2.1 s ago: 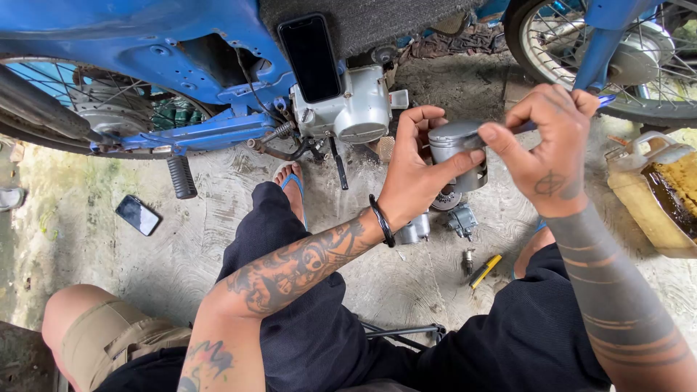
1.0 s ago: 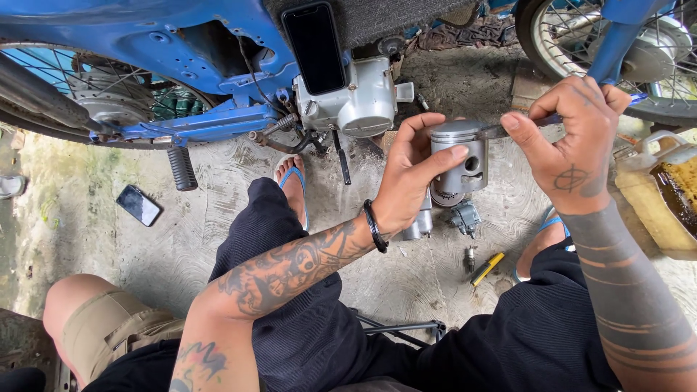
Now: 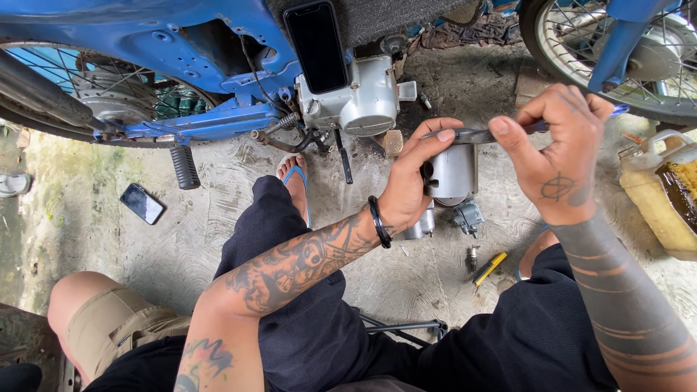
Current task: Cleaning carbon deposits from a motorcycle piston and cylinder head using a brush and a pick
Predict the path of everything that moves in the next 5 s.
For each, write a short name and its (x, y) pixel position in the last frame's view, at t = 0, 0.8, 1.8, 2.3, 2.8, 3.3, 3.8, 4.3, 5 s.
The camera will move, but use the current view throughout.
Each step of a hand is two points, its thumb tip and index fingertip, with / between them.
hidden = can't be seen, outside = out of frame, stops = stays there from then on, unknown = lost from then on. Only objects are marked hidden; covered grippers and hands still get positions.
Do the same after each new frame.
silver motorcycle piston: (450, 164) (447, 164) (444, 157) (447, 161) (453, 167) (467, 179) (473, 189) (470, 189) (458, 167)
small blue-handled brush: (541, 124) (552, 125) (549, 125) (557, 127) (555, 129) (546, 134) (542, 133) (539, 134) (554, 143)
left hand: (449, 135)/(460, 128) (435, 123)/(459, 122) (421, 114)/(476, 119) (427, 112)/(481, 117) (433, 118)/(476, 121) (444, 143)/(482, 127) (454, 159)/(491, 133) (450, 157)/(485, 131) (425, 130)/(467, 106)
right hand: (495, 116)/(518, 135) (487, 118)/(521, 131) (495, 116)/(522, 130) (511, 114)/(535, 133) (504, 120)/(526, 134) (503, 126)/(520, 141) (495, 126)/(516, 139) (485, 134)/(513, 142) (498, 155)/(530, 156)

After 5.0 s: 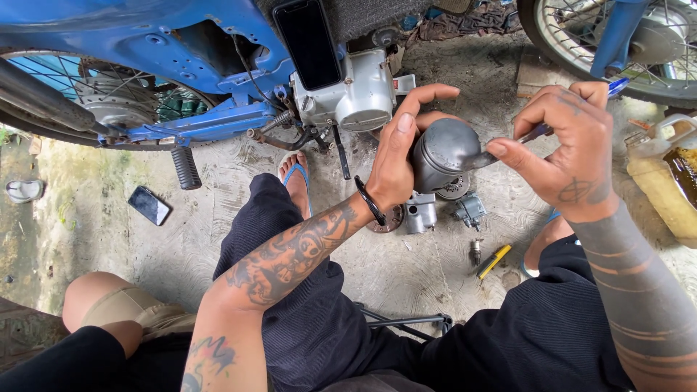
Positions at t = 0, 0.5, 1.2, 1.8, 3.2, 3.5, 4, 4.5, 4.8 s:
silver motorcycle piston: (444, 156) (449, 177) (457, 178) (449, 160) (456, 178) (457, 174) (450, 154) (442, 145) (436, 147)
small blue-handled brush: (542, 128) (539, 119) (515, 124) (530, 133) (528, 119) (522, 126) (527, 131) (533, 130) (539, 122)
left hand: (408, 119)/(453, 94) (423, 148)/(466, 115) (441, 147)/(471, 115) (419, 127)/(454, 93) (437, 161)/(472, 107) (444, 152)/(468, 102) (434, 134)/(452, 83) (415, 127)/(440, 73) (408, 135)/(437, 76)
right hand: (486, 143)/(520, 143) (493, 124)/(519, 130) (461, 137)/(492, 137) (474, 153)/(505, 148) (482, 121)/(507, 125) (469, 133)/(498, 135) (464, 150)/(501, 148) (476, 144)/(511, 144) (489, 129)/(518, 131)

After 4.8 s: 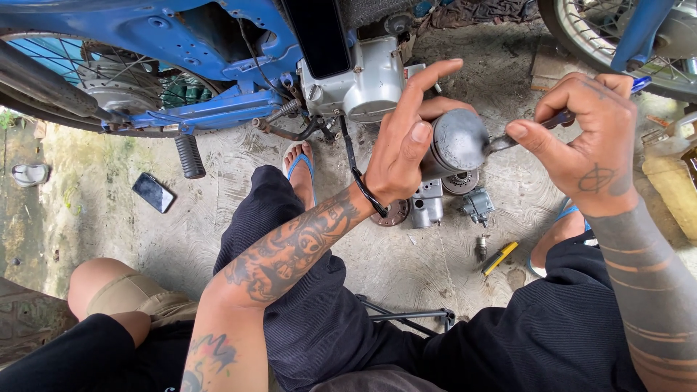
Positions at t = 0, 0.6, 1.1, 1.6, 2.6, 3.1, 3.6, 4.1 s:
silver motorcycle piston: (454, 143) (465, 168) (463, 153) (454, 136) (464, 162) (454, 138) (457, 163) (460, 159)
small blue-handled brush: (563, 117) (555, 114) (547, 126) (557, 127) (543, 124) (561, 128) (568, 115) (544, 125)
left hand: (426, 129)/(457, 65) (450, 154)/(478, 93) (448, 131)/(465, 71) (422, 110)/(448, 55) (451, 137)/(474, 79) (426, 119)/(453, 53) (435, 158)/(471, 77) (443, 138)/(468, 70)
right hand: (508, 123)/(539, 126) (493, 111)/(526, 123) (474, 133)/(510, 140) (492, 134)/(528, 137) (472, 124)/(510, 133) (492, 131)/(531, 137) (507, 109)/(541, 126) (471, 130)/(510, 136)

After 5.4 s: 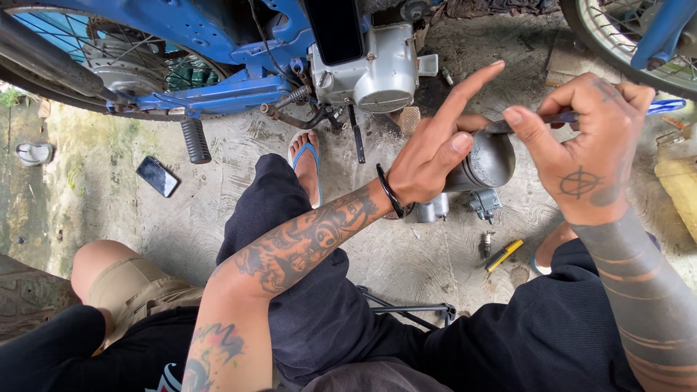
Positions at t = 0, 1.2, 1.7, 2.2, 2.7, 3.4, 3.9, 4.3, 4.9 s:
silver motorcycle piston: (479, 161) (475, 150) (475, 156) (480, 162) (472, 133) (467, 133) (474, 147) (475, 152) (475, 156)
small blue-handled brush: (577, 117) (559, 125) (557, 124) (554, 121) (558, 123) (557, 125) (569, 120) (555, 135) (558, 135)
left hand: (465, 138)/(496, 67) (498, 146)/(508, 71) (499, 155)/(507, 79) (500, 158)/(503, 79) (454, 108)/(480, 77) (446, 104)/(477, 75) (462, 125)/(491, 85) (464, 132)/(495, 91) (463, 132)/(497, 92)
right hand: (507, 107)/(545, 124) (553, 80)/(548, 119) (548, 79)/(548, 114) (549, 83)/(545, 113) (550, 90)/(545, 113) (504, 116)/(529, 127) (508, 114)/(543, 124) (492, 141)/(526, 139) (492, 138)/(527, 139)

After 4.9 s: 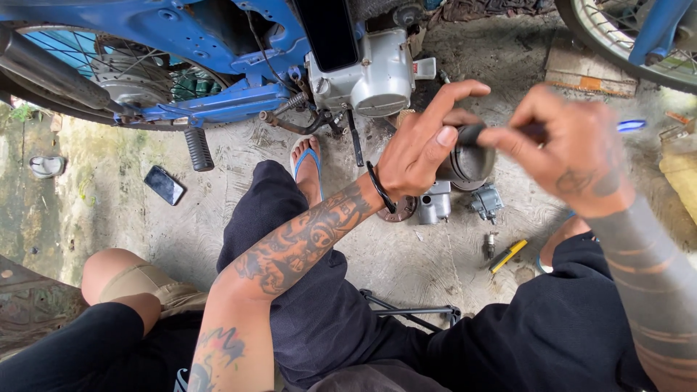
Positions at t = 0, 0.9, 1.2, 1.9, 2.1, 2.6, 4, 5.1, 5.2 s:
silver motorcycle piston: (464, 155) (457, 166) (460, 170) (467, 172) (468, 172) (469, 162) (453, 148) (451, 146) (448, 145)
small blue-handled brush: (548, 132) (557, 135) (556, 141) (576, 138) (559, 155) (552, 157) (556, 142) (552, 142) (557, 134)
left hand: (450, 131)/(483, 91) (439, 165)/(470, 100) (446, 173)/(478, 106) (457, 175)/(486, 105) (459, 171)/(488, 106) (456, 152)/(486, 94) (452, 144)/(457, 65) (407, 100)/(462, 63) (399, 95)/(461, 63)
right hand: (483, 137)/(519, 137) (500, 139)/(537, 135) (499, 149)/(533, 143) (510, 142)/(552, 135) (499, 168)/(532, 154) (469, 177)/(518, 161) (465, 170)/(517, 149) (483, 158)/(522, 142) (489, 145)/(531, 132)

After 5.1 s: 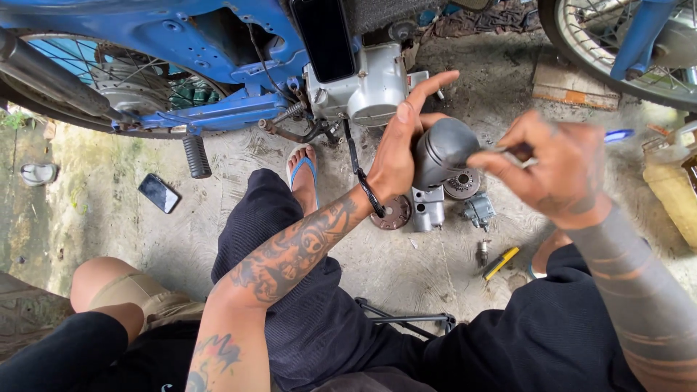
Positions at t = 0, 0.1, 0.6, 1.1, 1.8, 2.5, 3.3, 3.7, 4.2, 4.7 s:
silver motorcycle piston: (444, 152) (441, 151) (437, 156) (439, 163) (439, 163) (433, 161) (431, 156) (434, 154) (434, 163) (431, 164)
small blue-handled brush: (539, 149) (543, 142) (550, 136) (542, 149) (570, 128) (526, 153) (533, 124) (520, 132) (515, 137) (513, 133)
left hand: (402, 109)/(454, 75) (394, 103)/(452, 75) (395, 93)/(453, 82) (428, 106)/(459, 113) (434, 111)/(460, 122) (426, 111)/(455, 127) (409, 98)/(453, 123) (408, 94)/(442, 122) (416, 99)/(450, 131) (403, 112)/(423, 119)
right hand: (474, 164)/(511, 150) (480, 152)/(519, 140) (490, 148)/(528, 131) (468, 175)/(504, 158) (496, 140)/(542, 130) (466, 173)/(500, 154) (480, 131)/(508, 129) (467, 141)/(497, 139) (463, 152)/(490, 146) (457, 151)/(486, 147)

